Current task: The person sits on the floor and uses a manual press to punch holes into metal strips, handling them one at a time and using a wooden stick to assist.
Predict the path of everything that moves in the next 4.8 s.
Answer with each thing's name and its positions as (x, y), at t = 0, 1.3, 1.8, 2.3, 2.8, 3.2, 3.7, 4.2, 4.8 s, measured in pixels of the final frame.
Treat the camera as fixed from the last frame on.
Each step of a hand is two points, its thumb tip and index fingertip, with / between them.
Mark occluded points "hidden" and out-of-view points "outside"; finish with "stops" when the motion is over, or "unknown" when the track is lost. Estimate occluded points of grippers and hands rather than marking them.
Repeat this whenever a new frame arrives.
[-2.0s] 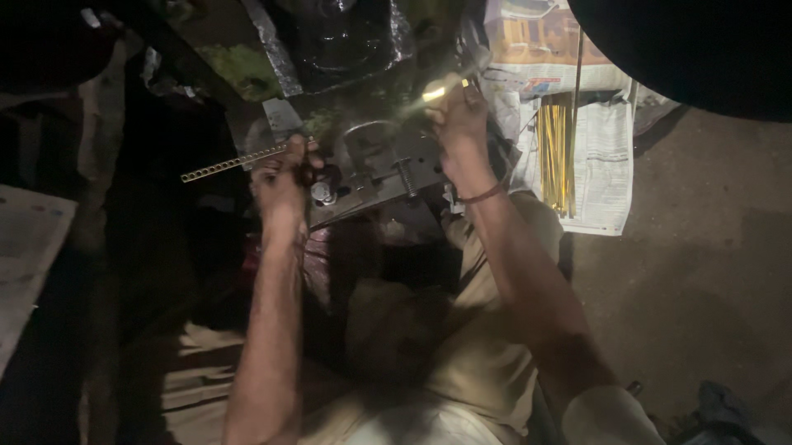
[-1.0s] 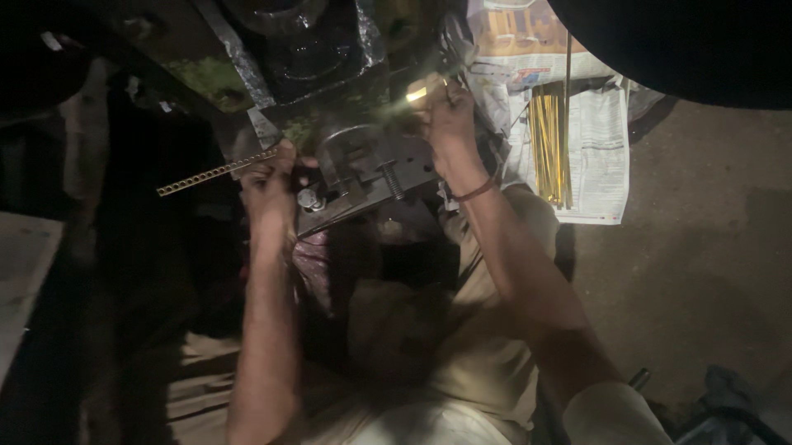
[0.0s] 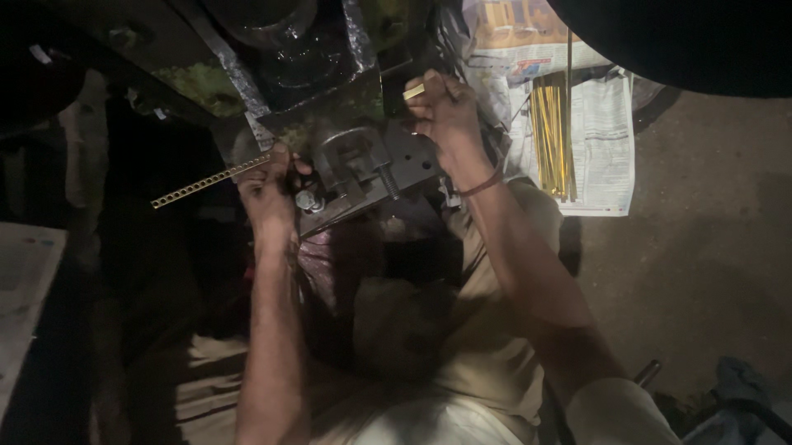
perforated brass strip: (256, 163) (260, 156) (253, 164) (251, 165) (247, 166) (243, 167) (241, 168) (230, 173) (222, 174)
left hand: (279, 145)/(296, 160) (297, 139)/(309, 153) (290, 144)/(301, 153) (293, 143)/(306, 153) (290, 141)/(302, 149) (289, 144)/(301, 154) (284, 145)/(295, 158) (291, 154)/(293, 159) (279, 149)/(282, 157)
right hand: (428, 71)/(412, 89) (433, 70)/(431, 76) (421, 75)/(425, 89) (415, 78)/(414, 98) (415, 79)/(416, 101) (410, 82)/(415, 100) (410, 88)/(408, 96) (405, 92)/(408, 100) (399, 95)/(402, 105)

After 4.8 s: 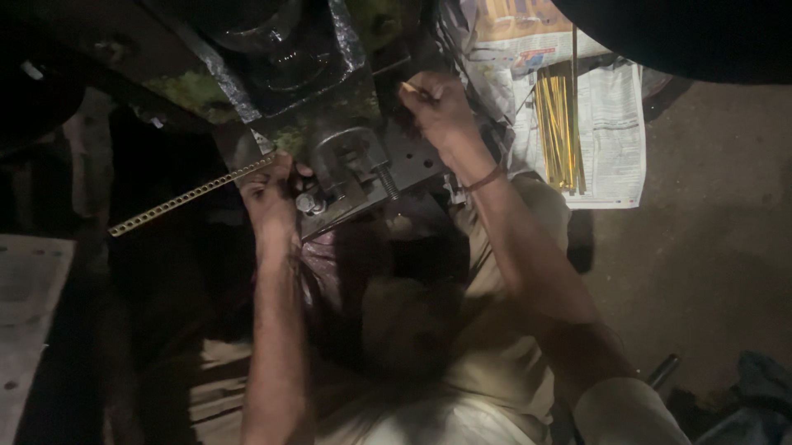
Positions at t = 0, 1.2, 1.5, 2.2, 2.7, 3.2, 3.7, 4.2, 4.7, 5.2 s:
perforated brass strip: (230, 177) (223, 177) (218, 183) (216, 185) (212, 183) (205, 191) (198, 190) (187, 195) (178, 200) (168, 205)
right hand: (402, 90)/(406, 100) (405, 95)/(405, 98) (403, 96)/(399, 98) (400, 102)/(408, 111) (404, 99)/(408, 98) (400, 103)/(403, 109) (390, 97)/(397, 107) (392, 109)/(399, 111) (386, 107)/(381, 109) (387, 110)/(385, 99)

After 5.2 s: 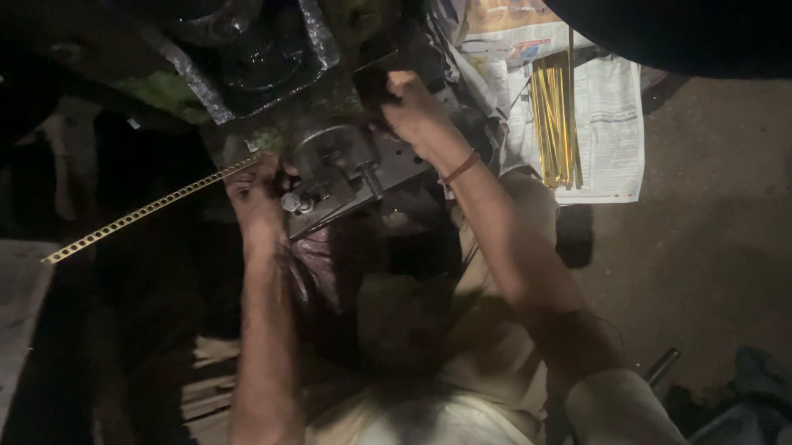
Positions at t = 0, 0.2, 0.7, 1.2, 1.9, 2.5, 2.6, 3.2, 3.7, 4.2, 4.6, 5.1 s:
perforated brass strip: (163, 201) (159, 196) (194, 169) (190, 178) (148, 201) (192, 182) (180, 190) (167, 200) (156, 203) (147, 211) (193, 220) outside
plain brass strip: hidden hidden (559, 123) (563, 128) (556, 112) (547, 88) (562, 84) (551, 86) (543, 90) (547, 89) (517, 129) (476, 186)
left hand: (270, 158)/(278, 160) (262, 157)/(264, 154) (247, 145)/(243, 150) (251, 143)/(253, 142) (229, 151)/(237, 152) (252, 155)/(269, 154) (248, 156)/(266, 155) (243, 160)/(264, 163) (232, 162)/(258, 168) (215, 176)/(226, 176) (219, 211)/(223, 197) outside/(42, 400)
right hand: (380, 106)/(379, 95) (389, 109)/(388, 99) (574, 172)/(581, 165) (573, 172)/(579, 166) (593, 186)/(581, 190) (505, 102)/(496, 107) (504, 97)/(496, 103) (504, 87)/(495, 93) (507, 88)/(497, 85) (510, 86)/(498, 87) (466, 96)/(458, 96) (440, 112)/(436, 111)

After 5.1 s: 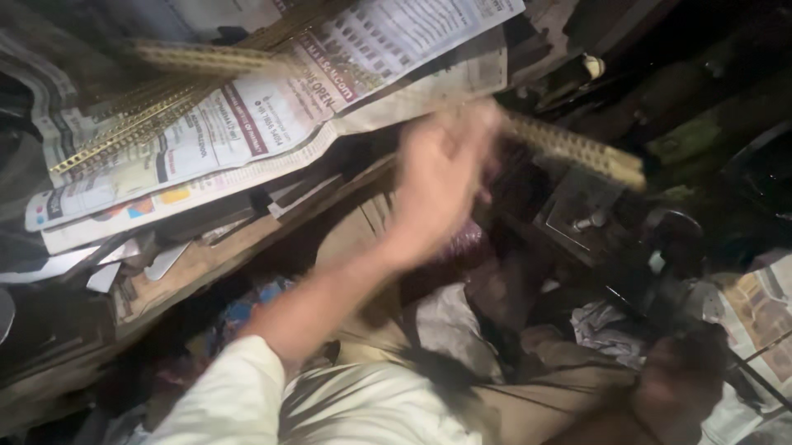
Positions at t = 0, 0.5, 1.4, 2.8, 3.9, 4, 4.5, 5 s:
plain brass strip: (695, 378) (643, 366) (707, 384) (721, 298) (740, 317) (739, 316) (759, 322) (768, 333)
left hand: (486, 120)/(496, 140) (514, 331)/(522, 317) (457, 314)/(453, 311) (454, 336)/(450, 335) (470, 338)/(469, 341) (472, 337)/(471, 341) (464, 337)/(460, 342) (470, 338)/(465, 343)
right hand: (684, 311)/(680, 308) (526, 331)/(522, 322) (698, 341)/(678, 325) (753, 300)/(723, 291) (744, 307)/(718, 300) (744, 306)/(719, 300) (756, 308)/(727, 300) (762, 317)/(733, 304)

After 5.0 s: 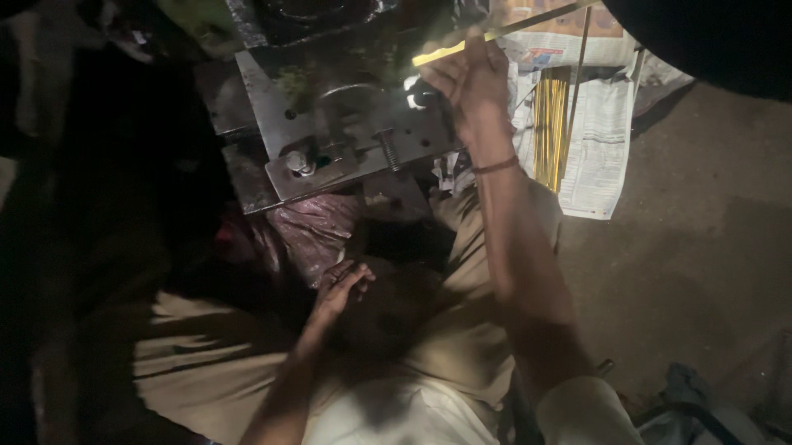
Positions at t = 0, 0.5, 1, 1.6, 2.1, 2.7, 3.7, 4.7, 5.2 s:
plain brass strip: (495, 33) (498, 32) (503, 27) (506, 30) (511, 29) (502, 26) (491, 23) stops
left hand: (363, 268)/(367, 272) (367, 268)/(371, 271) (373, 271)/(377, 271) (375, 270)/(380, 271) (384, 269)/(390, 270) (391, 270)/(389, 259) (395, 270)/(400, 268) (245, 97)/(249, 88) (302, 89)/(307, 88)
right hand: (477, 28)/(457, 36) (469, 28)/(454, 41) (482, 21)/(463, 35) (491, 20)/(465, 33) (490, 20)/(472, 36) (484, 25)/(467, 31) (465, 27)/(452, 30) (457, 30)/(446, 31) (474, 17)/(457, 30)

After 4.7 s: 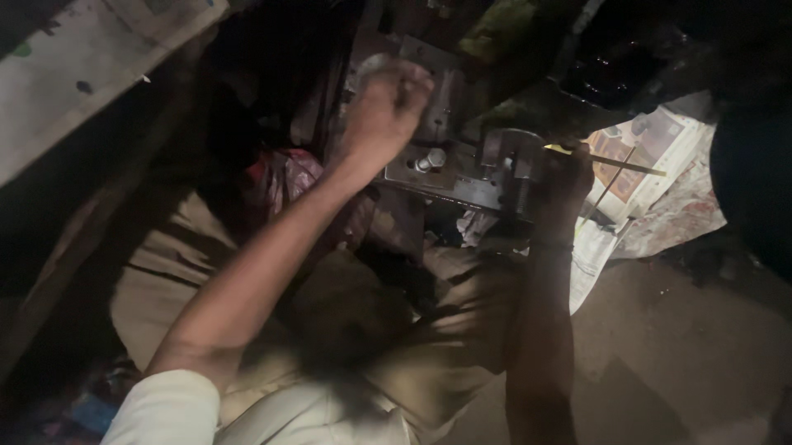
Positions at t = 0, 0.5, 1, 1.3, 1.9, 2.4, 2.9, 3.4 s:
plain brass strip: (598, 158) (587, 157) (594, 161) (553, 154) (591, 168) (559, 154) hidden hidden
left hand: (423, 88)/(424, 83) (434, 106)/(436, 108) (441, 108)/(438, 114) (443, 117)/(443, 121) (434, 119)/(428, 113) (428, 110)/(415, 102) (427, 110)/(421, 106) (437, 109)/(424, 104)
right hand: (569, 148)/(558, 142) (577, 146)/(559, 145) (591, 156)/(572, 149) (591, 170)/(578, 159) (594, 159)/(571, 153) (585, 162)/(567, 152) (599, 160)/(573, 151) (597, 156)/(574, 156)

